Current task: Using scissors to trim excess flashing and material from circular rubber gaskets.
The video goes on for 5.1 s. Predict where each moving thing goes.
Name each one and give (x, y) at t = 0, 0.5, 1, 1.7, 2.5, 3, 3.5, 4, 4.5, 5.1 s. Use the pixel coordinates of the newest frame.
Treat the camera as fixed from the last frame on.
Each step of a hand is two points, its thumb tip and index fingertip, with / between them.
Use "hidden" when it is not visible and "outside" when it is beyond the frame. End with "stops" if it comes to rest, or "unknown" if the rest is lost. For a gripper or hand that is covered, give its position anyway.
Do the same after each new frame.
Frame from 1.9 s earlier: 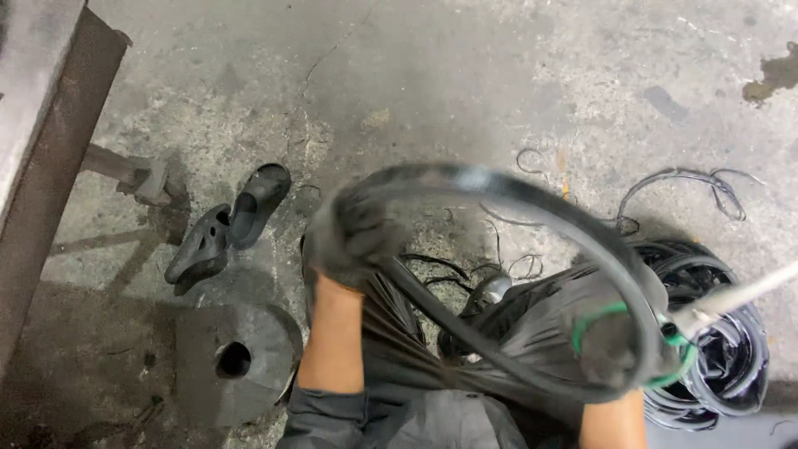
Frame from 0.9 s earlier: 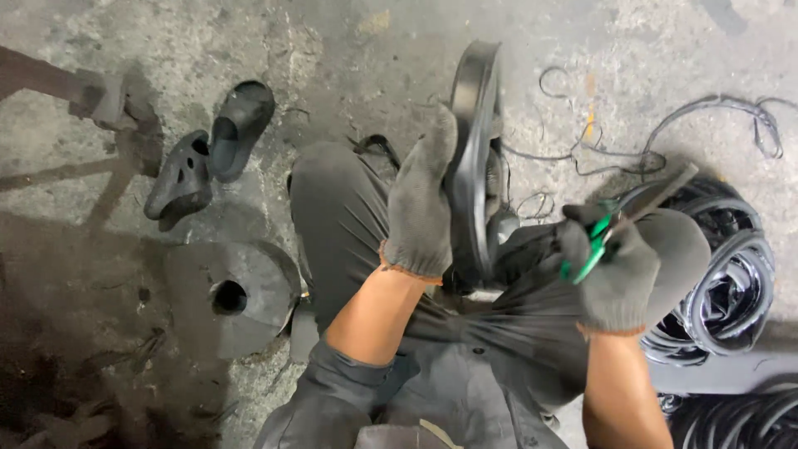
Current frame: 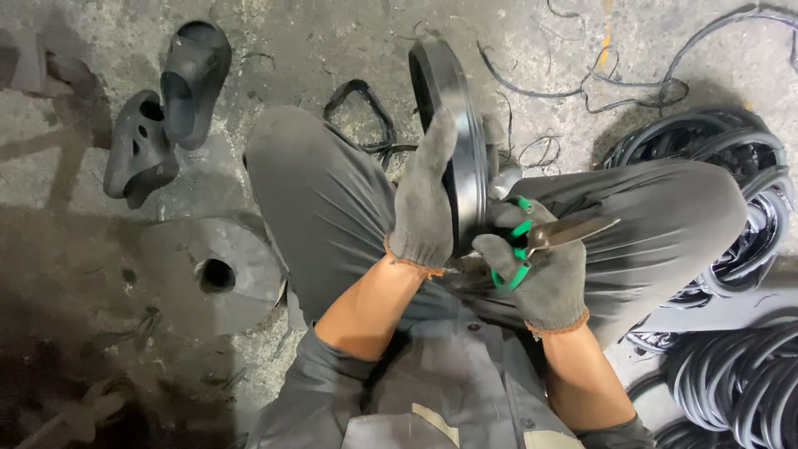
black rubber ring gasket: (454, 145) (469, 141) (507, 154) (514, 148) (494, 150) (413, 135) (437, 147) (427, 140) (422, 138) (418, 136)
green-handled scissors: (539, 238) (547, 234) (585, 222) (615, 146) (688, 305) outside (528, 253) (518, 264) (515, 264) (507, 263)
left hand: (441, 118)/(484, 121) (461, 145)/(500, 148) (502, 160)/(527, 170) (540, 195)/(519, 217) (500, 127)/(512, 120) (377, 94)/(418, 89) (393, 106)/(447, 105) (384, 110)/(431, 109) (371, 108)/(434, 112) (372, 107)/(428, 107)
right hand: (481, 245)/(506, 217) (491, 221)/(510, 216) (521, 235)/(531, 231) (558, 169)/(573, 178) (607, 287)/(591, 265) (770, 229)/(771, 224) (534, 275)/(545, 261) (519, 295)/(543, 261) (517, 296)/(541, 261) (507, 296)/(530, 266)

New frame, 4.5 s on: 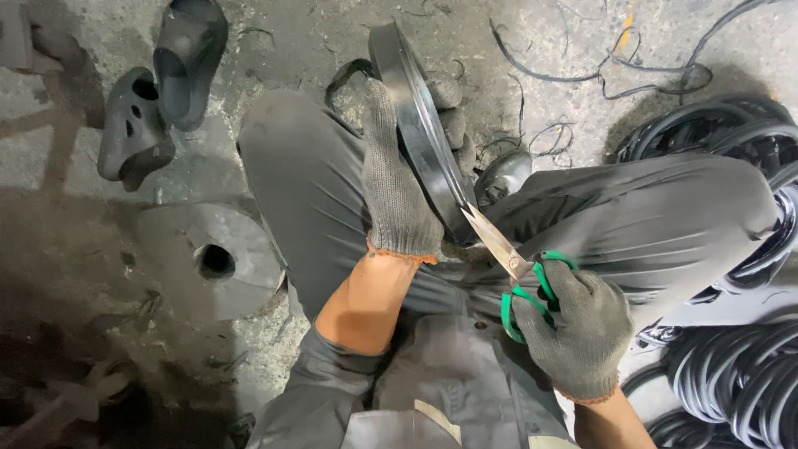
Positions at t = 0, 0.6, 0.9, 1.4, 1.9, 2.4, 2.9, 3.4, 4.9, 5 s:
black rubber ring gasket: (423, 132) (419, 131) (426, 132) (430, 135) (430, 133) (428, 132) (428, 127) (428, 125) (436, 112) (437, 113)
green-handled scissors: (516, 264) (508, 263) (507, 258) (507, 255) (505, 252) (499, 249) (500, 247) (498, 243) (506, 224) (506, 221)
left hand: (369, 100)/(437, 104) (370, 99)/(430, 99) (381, 91)/(433, 93) (387, 94)/(435, 101) (388, 93)/(438, 101) (389, 100)/(432, 102) (393, 131)/(416, 114) (399, 110)/(441, 101) (478, 155)/(443, 120) (459, 139)/(456, 118)
right hand: (517, 297)/(543, 263) (507, 297)/(531, 267) (507, 289)/(531, 260) (507, 286)/(537, 250) (503, 278)/(533, 246) (496, 278)/(527, 244) (493, 277)/(523, 246) (491, 276)/(524, 241) (499, 263)/(532, 230) (500, 261)/(533, 227)

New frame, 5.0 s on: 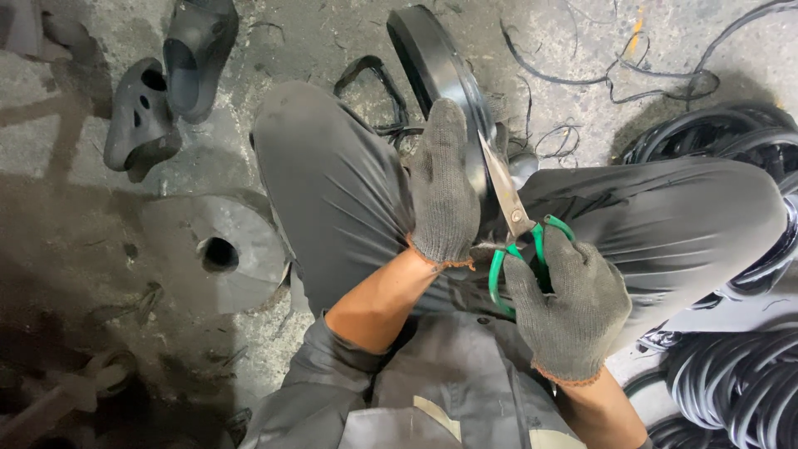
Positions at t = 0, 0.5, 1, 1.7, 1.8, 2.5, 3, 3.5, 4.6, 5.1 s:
black rubber ring gasket: (450, 106) (462, 121) (457, 126) (439, 120) (440, 121) (450, 112) (447, 106) (460, 101) stops
green-handled scissors: (517, 218) (535, 199) (522, 232) (511, 259) (510, 258) (507, 251) (506, 246) (520, 232) (519, 220) (532, 220)
left hand: (473, 133)/(469, 112) (444, 125)/(460, 103) (422, 105)/(478, 101) (401, 97)/(455, 108) (402, 93)/(458, 105) (422, 98)/(470, 107) (430, 113)/(462, 111) (454, 137)/(458, 107) (451, 155)/(452, 120) (447, 147)/(449, 115)
right hand: (509, 259)/(545, 226) (538, 239)/(552, 209) (528, 265)/(539, 235) (506, 288)/(536, 256) (505, 286)/(536, 255) (501, 281)/(534, 253) (498, 279)/(527, 251) (507, 272)/(541, 243) (507, 263)/(547, 225) (526, 261)/(548, 233)

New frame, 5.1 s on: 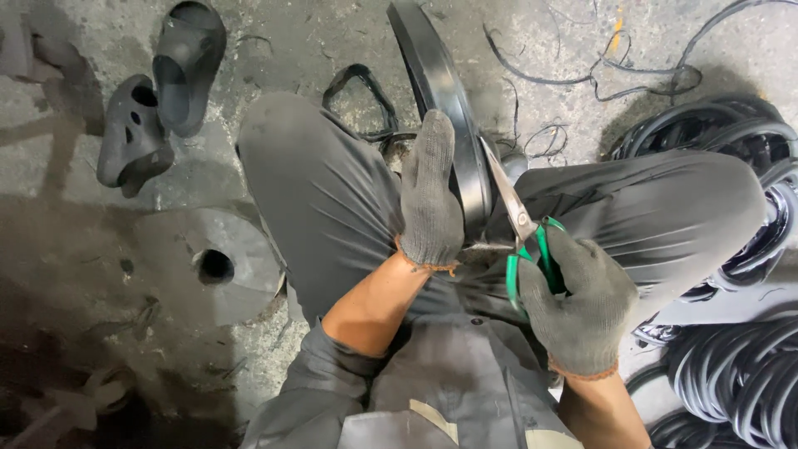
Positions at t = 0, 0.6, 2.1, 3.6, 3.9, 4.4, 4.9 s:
black rubber ring gasket: (449, 112) (457, 129) (458, 118) (442, 125) (439, 120) (447, 120) (447, 120)
green-handled scissors: (522, 222) (518, 252) (509, 242) (506, 262) (505, 258) (506, 253) (508, 242)
left hand: (438, 152)/(439, 120) (425, 109)/(480, 132) (445, 120)/(492, 127) (410, 107)/(462, 118) (405, 107)/(452, 110) (422, 113)/(457, 116) (431, 128)/(456, 124)
right hand: (519, 262)/(539, 234) (518, 287)/(535, 259) (501, 276)/(530, 251) (504, 293)/(528, 263) (503, 288)/(529, 262) (499, 285)/(528, 261) (501, 277)/(535, 250)

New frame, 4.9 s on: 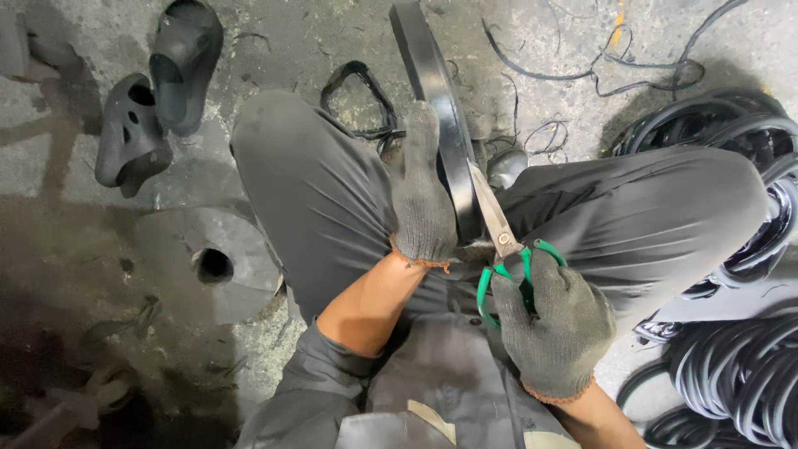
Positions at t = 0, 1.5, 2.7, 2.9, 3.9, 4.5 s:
black rubber ring gasket: (441, 117) (426, 111) (431, 113) (433, 112) (448, 111) (466, 117)
green-handled scissors: (505, 239) (503, 257) (496, 252) (498, 248) (510, 221) (563, 193)
left hand: (425, 126)/(451, 121) (396, 103)/(444, 113) (412, 115)/(447, 122) (416, 123)/(440, 114) (436, 140)/(450, 122) (449, 128)/(488, 135)
right hand: (498, 275)/(531, 246) (501, 288)/(527, 260) (489, 285)/(522, 254) (491, 284)/(522, 255) (505, 265)/(530, 236) (560, 219)/(576, 198)

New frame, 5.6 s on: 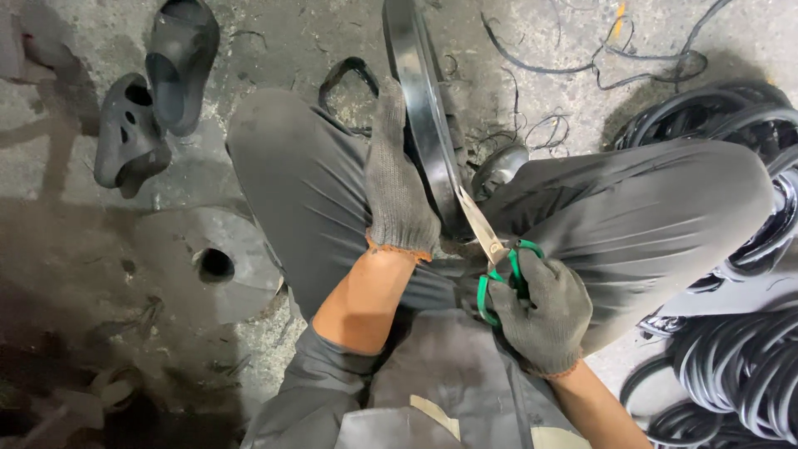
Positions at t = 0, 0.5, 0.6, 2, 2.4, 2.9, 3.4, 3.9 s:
black rubber ring gasket: (426, 117) (436, 130) (431, 123) (456, 117) (452, 126) (412, 116) (423, 124) (419, 114)
green-handled scissors: (494, 249) (491, 250) (491, 249) (511, 217) (519, 229) (490, 242) stops
left hand: (386, 98)/(433, 91) (394, 93)/(451, 103) (394, 98)/(441, 102) (435, 120)/(473, 122) (413, 128)/(432, 106) (372, 99)/(429, 103) (383, 99)/(442, 108) (385, 110)/(424, 97)
right hand: (495, 281)/(516, 256) (487, 278)/(520, 246) (488, 277)/(520, 246) (499, 254)/(527, 225) (525, 257)/(534, 230) (494, 273)/(514, 245) (483, 271)/(511, 241) (485, 272)/(513, 243)

